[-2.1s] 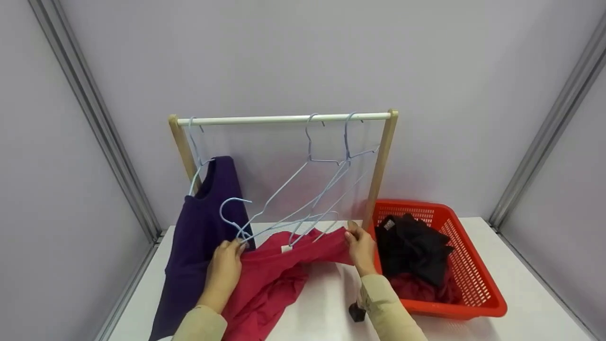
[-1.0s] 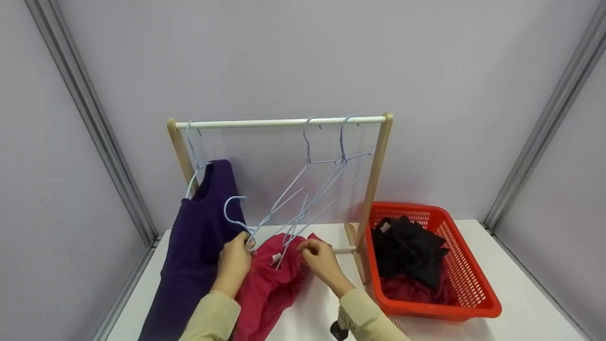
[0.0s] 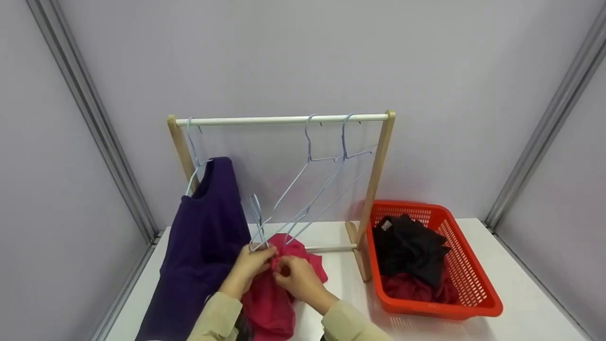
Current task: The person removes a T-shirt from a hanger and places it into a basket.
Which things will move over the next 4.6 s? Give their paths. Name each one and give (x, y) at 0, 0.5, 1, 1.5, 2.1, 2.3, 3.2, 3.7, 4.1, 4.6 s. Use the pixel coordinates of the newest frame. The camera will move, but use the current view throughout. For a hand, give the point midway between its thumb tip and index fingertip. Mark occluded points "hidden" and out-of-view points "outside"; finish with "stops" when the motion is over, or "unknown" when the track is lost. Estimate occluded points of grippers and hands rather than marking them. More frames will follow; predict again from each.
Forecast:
pink T-shirt: (268, 296) (265, 297) (272, 285) (275, 288) (270, 290) (270, 291) (276, 295) (280, 300) (291, 294) hidden
light blue wire hanger: (260, 233) (252, 224) (246, 214) (247, 209) (250, 210) (248, 210) (248, 195) (246, 174) (245, 161) hidden
left hand: (276, 246) (263, 233) (252, 225) (252, 222) (251, 227) (250, 227) (237, 217) (230, 198) (231, 185) unknown
right hand: (279, 273) (280, 289) (285, 306) (289, 296) (271, 298) (276, 304) (286, 286) (295, 292) (322, 267) unknown

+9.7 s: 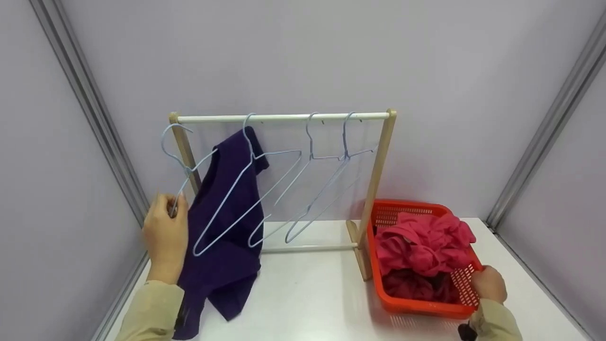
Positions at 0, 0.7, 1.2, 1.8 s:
purple T-shirt: (223, 230) (225, 248) (233, 260) hidden
light blue wire hanger: (190, 170) (177, 212) (192, 238) hidden
left hand: (184, 199) (172, 229) (187, 252) unknown
right hand: (478, 269) (478, 268) (476, 247) unknown

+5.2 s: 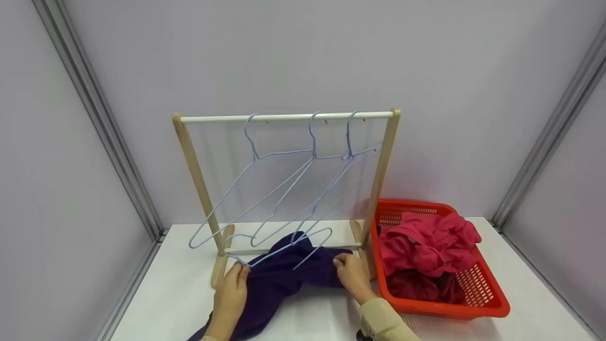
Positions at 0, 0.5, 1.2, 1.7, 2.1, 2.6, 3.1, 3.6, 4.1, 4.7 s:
purple T-shirt: (279, 279) (283, 278) (299, 270) (298, 278) (296, 282) (294, 283) (294, 285) (287, 286) (289, 285) (291, 289)
light blue wire hanger: (246, 265) (255, 258) (281, 250) (269, 248) (258, 250) (226, 251) (222, 253) (224, 248) (206, 243) (190, 232)
left hand: (249, 270) (259, 262) (286, 257) (276, 257) (260, 258) (238, 257) (229, 256) (224, 258) (200, 259) (182, 249)
right hand: (334, 258) (306, 270) (281, 290) (285, 308) (288, 317) (304, 317) (319, 313) (295, 287) (304, 298) (314, 282)

